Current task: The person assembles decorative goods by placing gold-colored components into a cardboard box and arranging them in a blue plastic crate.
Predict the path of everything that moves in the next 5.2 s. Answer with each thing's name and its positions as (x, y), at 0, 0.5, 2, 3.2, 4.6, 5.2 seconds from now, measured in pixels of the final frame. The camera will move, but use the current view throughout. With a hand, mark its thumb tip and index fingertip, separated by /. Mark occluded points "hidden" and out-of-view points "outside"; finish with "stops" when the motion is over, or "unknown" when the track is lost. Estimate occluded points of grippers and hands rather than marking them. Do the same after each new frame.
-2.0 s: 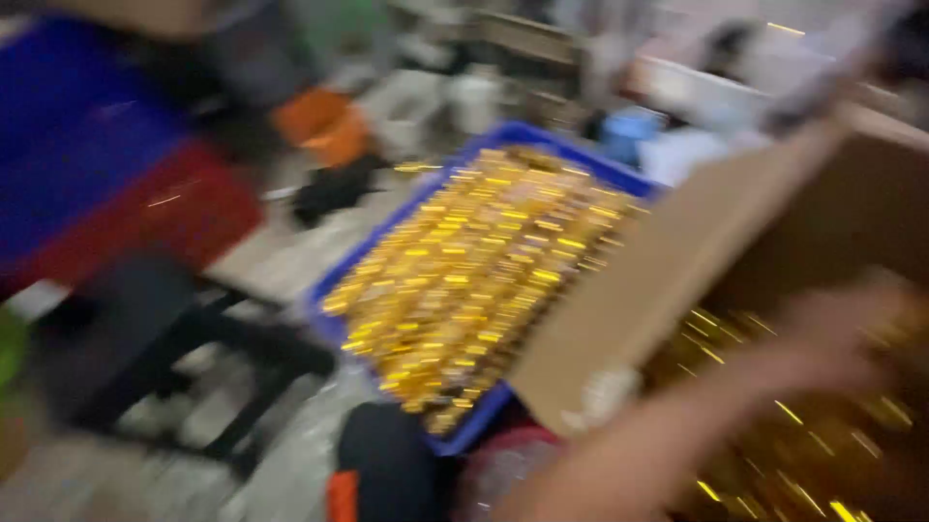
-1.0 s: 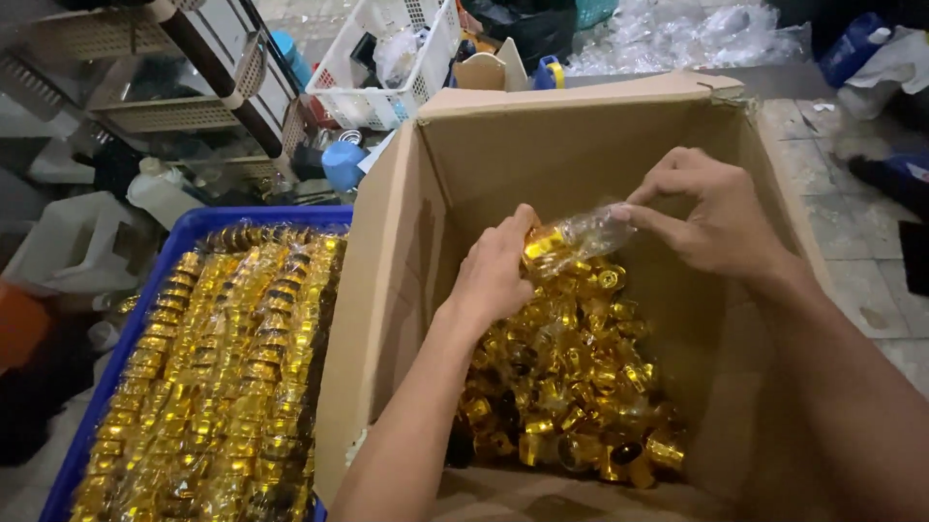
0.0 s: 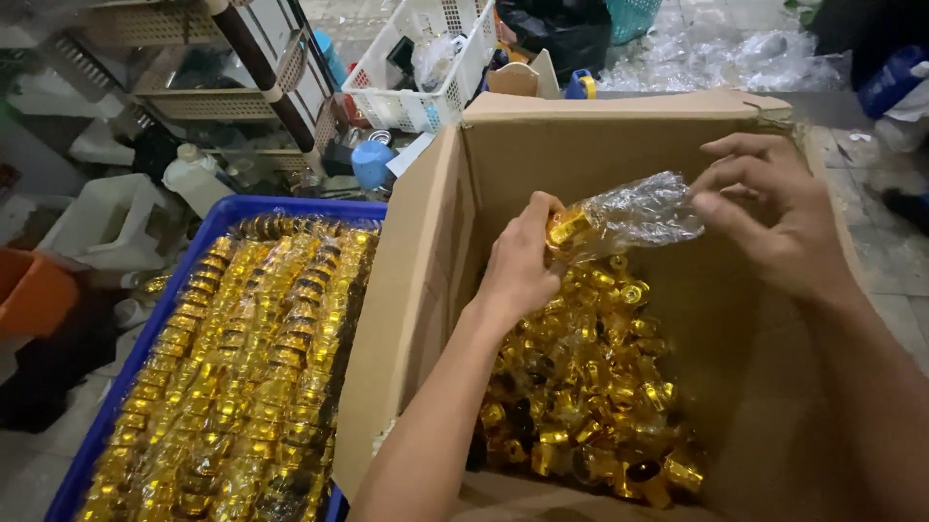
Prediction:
clear plastic sleeve of gold caps: (621, 218) (633, 248) (600, 203) (613, 258) (607, 268) (607, 277)
gold plastic cap: hidden (591, 256) (710, 180) (659, 223) (618, 258) (618, 280)
left hand: (541, 275)/(559, 223) (543, 276)/(582, 237) (521, 251)/(538, 192) (579, 311)/(576, 241) (588, 233)/(591, 228) (596, 311)/(588, 261)
right hand: (700, 198)/(696, 193) (638, 266)/(636, 213) (708, 195)/(736, 166) (655, 227)/(654, 236) (630, 281)/(626, 251) (630, 252)/(640, 237)

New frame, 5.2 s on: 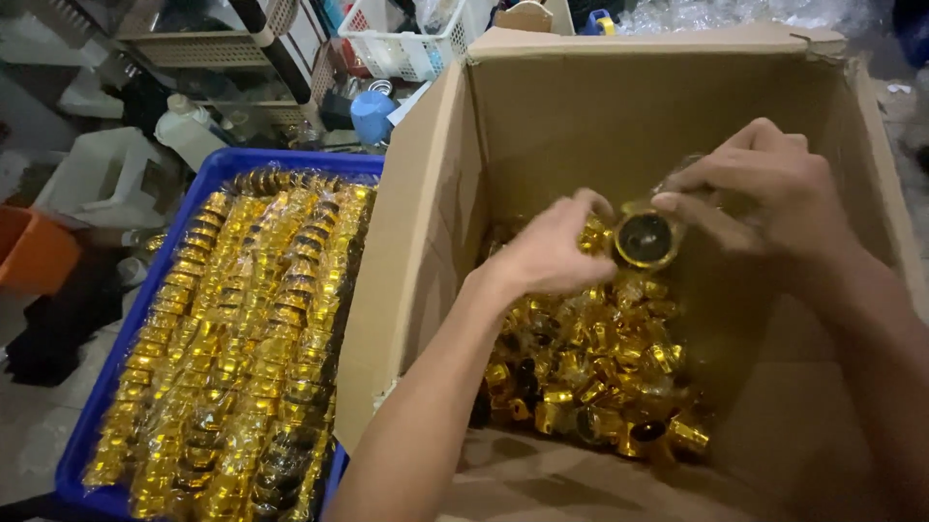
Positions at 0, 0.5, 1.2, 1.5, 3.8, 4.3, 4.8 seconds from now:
clear plastic sleeve of gold caps: (633, 236) (667, 202) (663, 217) (669, 198) (480, 176) (587, 163) (598, 194)
gold plastic cap: (644, 239) (643, 228) (631, 225) (651, 219) hidden (544, 184) (558, 201)
gold plastic cap: hidden hidden hidden hidden hidden (766, 108) (685, 183)
left hand: (619, 274)/(611, 220) (641, 275)/(636, 233) (666, 269)/(649, 208) (656, 272)/(635, 209) (504, 171)/(490, 168) (547, 216)/(541, 160) (554, 231)/(556, 170)
right hand: (660, 208)/(672, 192) (707, 205)/(720, 165) (653, 229)/(650, 236) (687, 194)/(691, 186) (561, 309)/(542, 270) (791, 112)/(820, 89) (703, 193)/(714, 197)

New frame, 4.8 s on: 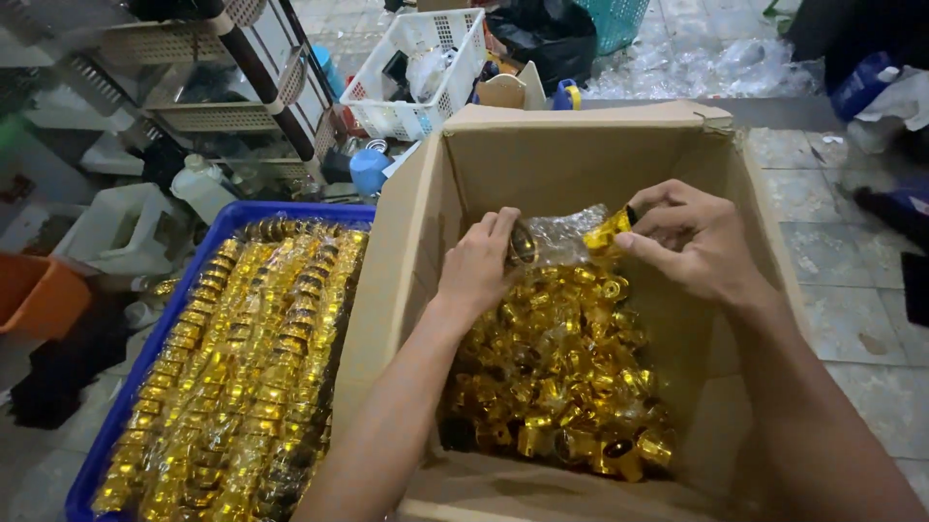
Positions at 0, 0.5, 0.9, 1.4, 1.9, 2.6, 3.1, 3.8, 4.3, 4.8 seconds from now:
clear plastic sleeve of gold caps: (552, 239) (554, 243) (557, 250) (561, 247) (562, 258) (567, 283) (573, 280) (570, 261) (582, 227) hidden
gold plastic cap: (520, 245) (533, 255) (539, 261) (544, 261) (547, 271) (565, 293) hidden hidden hidden hidden
gold plastic cap: (610, 231) (580, 218) (582, 234) (580, 230) (578, 239) (577, 258) (580, 272) (566, 264) (561, 246) hidden
left hand: (517, 270)/(516, 220) (540, 289)/(533, 239) (545, 291)/(542, 246) (549, 291)/(546, 244) (558, 308)/(558, 257) (573, 338)/(558, 279) (558, 334)/(570, 274) (558, 323)/(566, 254) (548, 288)/(552, 244) (505, 237)/(483, 220)
right hand: (622, 238)/(632, 241) (587, 272)/(609, 247) (585, 284)/(588, 245) (592, 270)/(581, 234) (594, 245)/(595, 231) (576, 250)/(578, 250) (575, 287)/(591, 245) (600, 290)/(607, 243) (639, 223)/(640, 217) (581, 302)/(568, 302)

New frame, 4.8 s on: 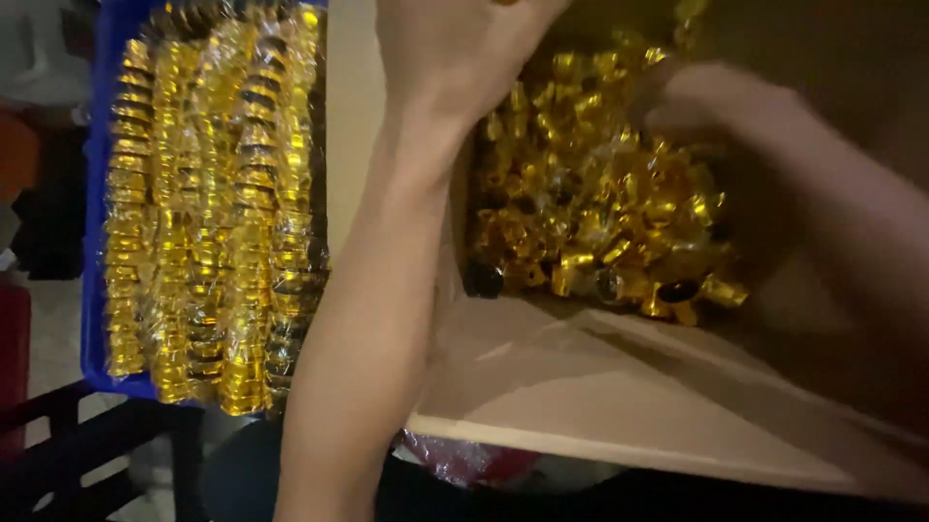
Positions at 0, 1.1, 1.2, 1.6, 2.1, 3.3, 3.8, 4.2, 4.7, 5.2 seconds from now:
clear plastic sleeve of gold caps: hidden outside outside outside outside outside outside (701, 14) (684, 28) (690, 34)
gold plastic cap: hidden outside outside outside outside outside (656, 25) (666, 37) hidden hidden
gold plastic cap: hidden (605, 62) outside outside outside outside outside outside outside (713, 16)
left hand: (563, 6)/outside outside outside (523, 19)/outside (559, 58)/outside (552, 58)/outside (657, 115)/outside (654, 132)/outside (646, 140)/outside (642, 161)/(666, 16)
right hand: (658, 121)/(635, 121) (572, 95)/(613, 32) outside outside outside outside (760, 112)/outside (801, 56)/(836, 1) (842, 14)/outside (828, 21)/(854, 3)

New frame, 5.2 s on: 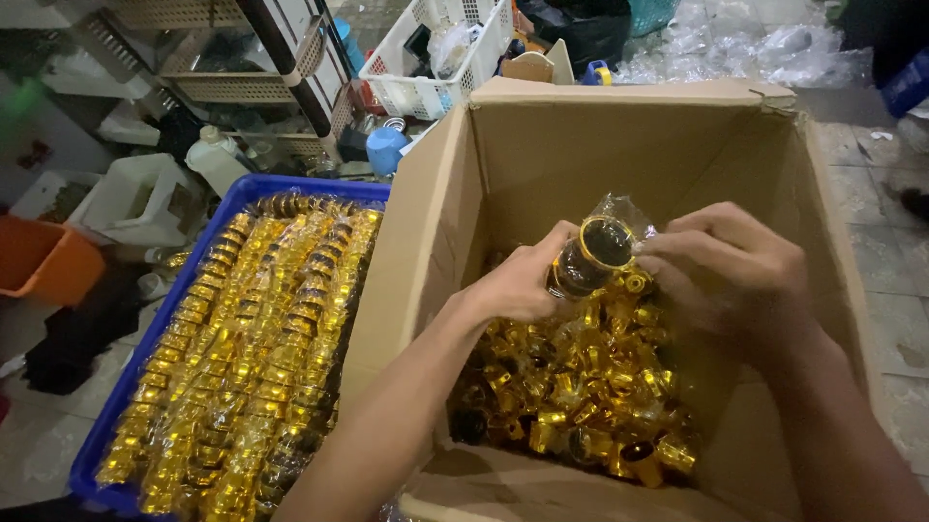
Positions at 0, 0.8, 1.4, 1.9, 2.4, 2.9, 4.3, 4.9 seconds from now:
clear plastic sleeve of gold caps: (592, 252) (604, 250) (539, 216) (520, 203) (501, 189) (566, 198) (601, 250) (633, 276)
gold plastic cap: (601, 246) (608, 247) hidden hidden hidden (559, 199) hidden hidden
gold plastic cap: hidden hidden hidden hidden hidden (720, 150) (615, 237) (639, 259)
left hand: (579, 312)/(587, 243) (580, 316)/(593, 256) (567, 249)/(526, 188) unknown
right hand: (640, 254)/(645, 249) (649, 244)/(670, 236) (577, 276)/(577, 276) (511, 397)/(486, 381) (520, 328)/(530, 331) (733, 142)/(731, 132) (645, 263)/(635, 231) (627, 264)/(627, 253)

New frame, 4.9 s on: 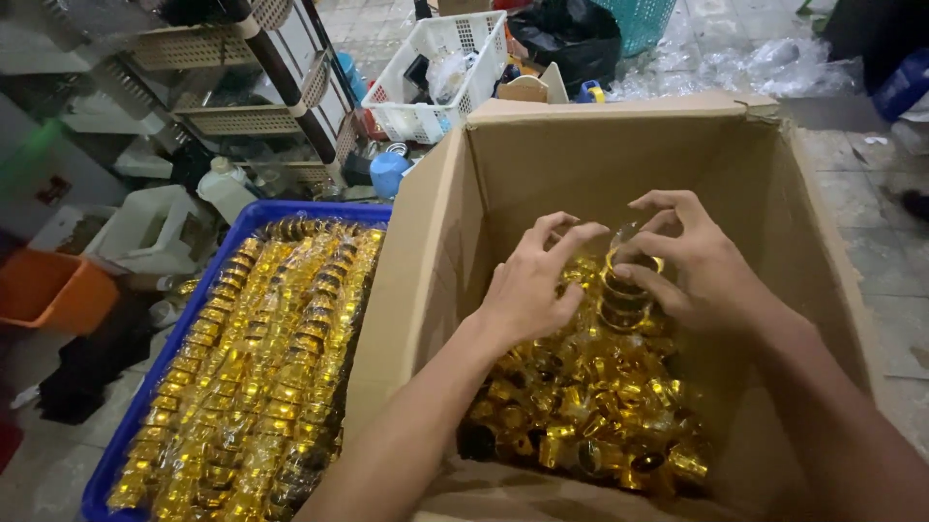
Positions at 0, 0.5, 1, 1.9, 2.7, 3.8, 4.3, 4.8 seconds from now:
clear plastic sleeve of gold caps: (627, 287) (604, 284) (623, 286) (592, 261) (602, 262) (592, 253) (508, 285) (264, 288)
left hand: (573, 286)/(599, 229) (614, 326)/(610, 238) (618, 334)/(626, 236) (599, 300)/(587, 228) (609, 305)/(593, 258) (620, 300)/(574, 201) (525, 346)/(508, 260) (159, 395)/(150, 388)
right hand: (621, 275)/(620, 265) (625, 258)/(623, 245) (643, 242)/(645, 236) (605, 273)/(604, 266) (633, 255)/(633, 226) (597, 250)/(618, 260) unknown

